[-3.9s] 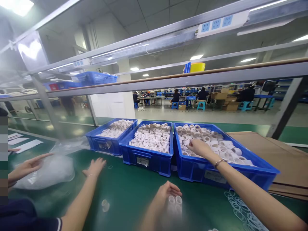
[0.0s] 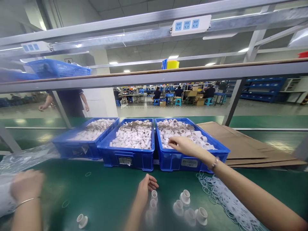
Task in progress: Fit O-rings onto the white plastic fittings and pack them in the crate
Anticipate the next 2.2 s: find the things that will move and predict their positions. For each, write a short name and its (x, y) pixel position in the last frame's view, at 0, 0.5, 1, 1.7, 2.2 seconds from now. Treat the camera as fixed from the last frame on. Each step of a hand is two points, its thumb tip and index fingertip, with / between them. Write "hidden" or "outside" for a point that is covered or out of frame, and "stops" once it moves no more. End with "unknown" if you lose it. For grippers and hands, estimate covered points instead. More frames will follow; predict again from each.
white flanged plastic fitting: hidden hidden (161, 187) (172, 196) (172, 196)
left hand: (141, 174)/(147, 181) (141, 170)/(150, 181) (146, 174)/(152, 188) (146, 173)/(151, 184) (145, 172)/(150, 182)
right hand: (171, 145)/(171, 147) (171, 135)/(172, 137) (163, 191)/(164, 189) (172, 160)/(173, 163) (172, 134)/(171, 135)

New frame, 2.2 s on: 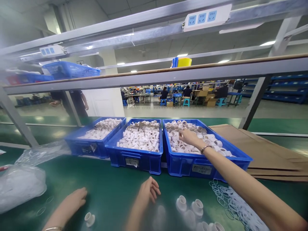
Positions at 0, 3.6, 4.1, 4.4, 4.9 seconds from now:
white flanged plastic fitting: (218, 227) outside hidden hidden hidden
right hand: (181, 137)/(180, 138) outside unknown

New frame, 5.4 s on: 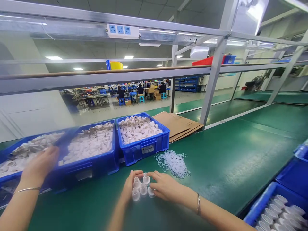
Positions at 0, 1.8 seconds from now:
white flanged plastic fitting: (151, 191) outside
right hand: (155, 192)/(154, 190) outside

